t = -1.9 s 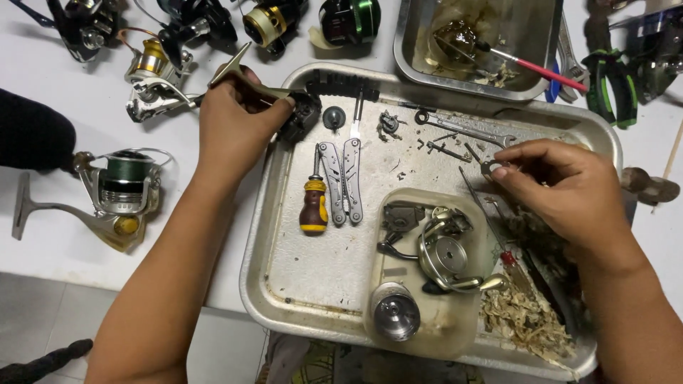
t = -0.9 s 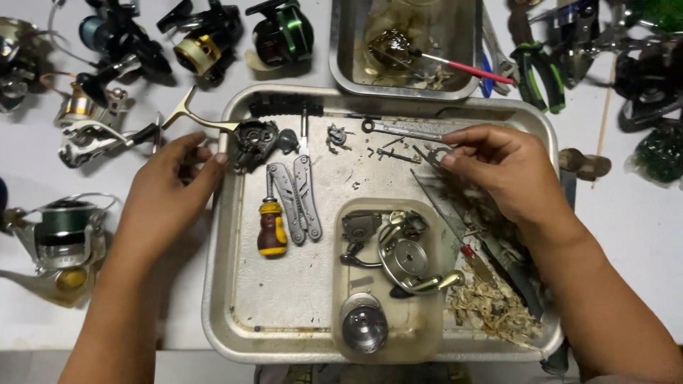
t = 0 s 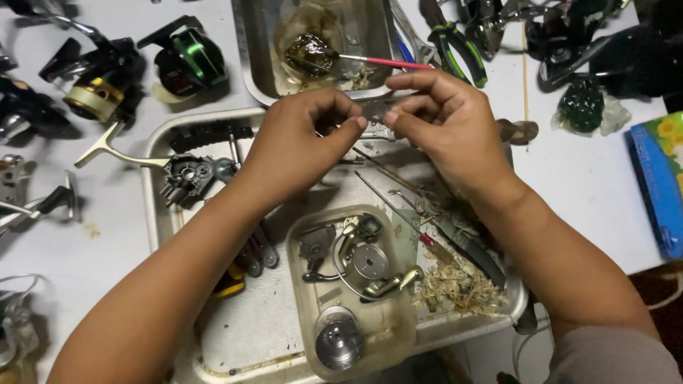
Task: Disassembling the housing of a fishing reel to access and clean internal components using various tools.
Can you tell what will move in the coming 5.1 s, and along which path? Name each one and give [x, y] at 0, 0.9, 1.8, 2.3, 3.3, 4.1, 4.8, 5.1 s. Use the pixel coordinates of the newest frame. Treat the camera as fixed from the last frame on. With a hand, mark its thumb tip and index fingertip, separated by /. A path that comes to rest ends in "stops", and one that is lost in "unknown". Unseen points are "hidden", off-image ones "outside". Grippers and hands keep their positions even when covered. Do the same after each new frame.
small flat metal plate with hole: [375, 111] [354, 118] [355, 131] [353, 131] [344, 123] [325, 102] [352, 123] [339, 117]
soiled tissue scrap: hidden hidden [496, 294] [478, 264] [465, 256] [333, 96] [354, 107] [350, 106]
left hand: [365, 120]/[362, 128] [342, 120]/[332, 131] [339, 130]/[332, 135] [338, 128]/[332, 136] [331, 124]/[325, 131] [325, 118]/[315, 132] [350, 135]/[348, 118] [339, 126]/[338, 120]
right hand: [384, 119]/[388, 84] [512, 215]/[490, 189] [497, 303]/[487, 288] [484, 266]/[476, 250] [474, 259]/[457, 250] [338, 117]/[330, 102] [365, 101]/[355, 96] [343, 114]/[347, 102]

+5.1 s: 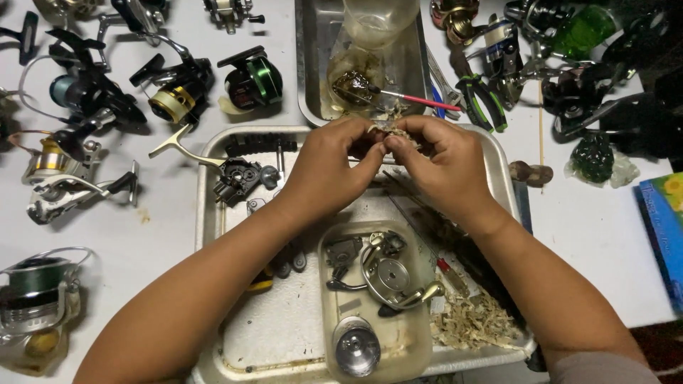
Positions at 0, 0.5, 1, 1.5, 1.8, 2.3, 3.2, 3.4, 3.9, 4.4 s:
small flat metal plate with hole: [382, 139] [380, 129] [392, 135] [388, 137] [386, 137] [386, 128] [394, 144] [390, 145] [393, 144] [398, 129]
soiled tissue scrap: [393, 130] [404, 123] [402, 124] [400, 136] [397, 135] [399, 124] [393, 139] [392, 140] [395, 146] [377, 126]
left hand: [381, 147]/[381, 142] [362, 136]/[366, 138] [383, 144]/[391, 127] [379, 145]/[386, 134] [377, 148]/[374, 112] [382, 133]/[380, 114] [391, 145]/[389, 135] [383, 144]/[389, 135] [388, 142]/[387, 136] [375, 123]/[375, 105]
right hand: [386, 136]/[391, 127] [408, 127]/[402, 118] [401, 138]/[398, 127] [394, 139]/[392, 137] [394, 136]/[388, 137] [390, 138]/[387, 123] [389, 146]/[390, 143] [383, 159]/[388, 136] [393, 149]/[392, 140] [416, 133]/[412, 125]

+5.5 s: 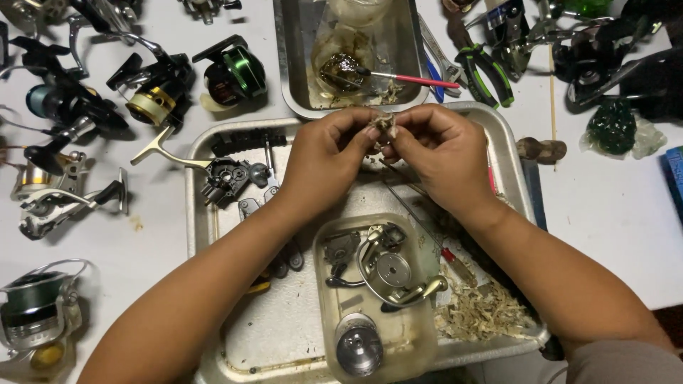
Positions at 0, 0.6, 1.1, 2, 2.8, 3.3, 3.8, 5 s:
soiled tissue scrap: [381, 126] [380, 119] [386, 121] [373, 120] [380, 126] [374, 117] [380, 122] [372, 110]
right hand: [393, 131]/[394, 123] [398, 125]/[399, 112] [402, 116]/[403, 112] [397, 123]/[399, 117] [396, 128]/[397, 121] [392, 132]/[398, 124] [403, 119]/[403, 110] [396, 127]/[401, 102]

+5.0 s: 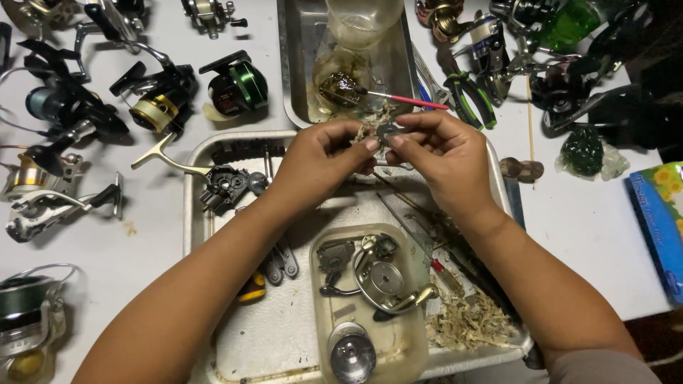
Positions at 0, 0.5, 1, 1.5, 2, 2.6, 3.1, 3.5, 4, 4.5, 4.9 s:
small flat metal plate with hole: [388, 135] [386, 134] [378, 135] [381, 145] [384, 155] [375, 137] [376, 134] [380, 152] [374, 149] [371, 136] [389, 173]
soiled tissue scrap: [371, 126] [366, 129] [352, 123] hidden hidden [389, 131] [412, 133] [393, 136] [387, 147] [441, 173] [450, 272]
left hand: [375, 145]/[378, 135] [364, 143]/[370, 131] [347, 132]/[361, 108] [373, 145]/[373, 148] [380, 145]/[387, 158] [362, 133]/[366, 139] [360, 134]/[361, 145] [367, 151]/[370, 145] [366, 146]/[368, 153] [362, 136]/[357, 150] [383, 166]/[392, 168]
right hand: [393, 142]/[398, 119] [397, 139]/[398, 120] [393, 138]/[393, 126] [387, 143]/[385, 159] [382, 163]/[370, 138] [388, 137]/[390, 126] [404, 132]/[405, 121] [397, 135]/[390, 135] [386, 148]/[379, 148] [444, 173]/[431, 170] [441, 180]/[414, 169]

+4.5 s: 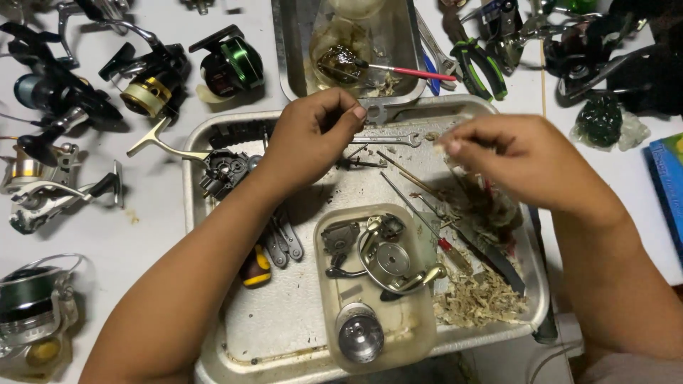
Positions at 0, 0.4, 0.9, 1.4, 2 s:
small flat metal plate with hole: [372, 112] [392, 150] [393, 137] [387, 135] [390, 88]
soiled tissue scrap: [448, 149] [458, 251] stops
left hand: [363, 112]/[358, 128] [386, 143]/[396, 145] [378, 137]/[381, 137] [380, 139]/[381, 151] [383, 91]/[391, 75]
right hand: [451, 149]/[437, 146] [448, 157]/[419, 146] [410, 141]/[405, 118] [394, 136]/[390, 127] [387, 97]/[388, 89]

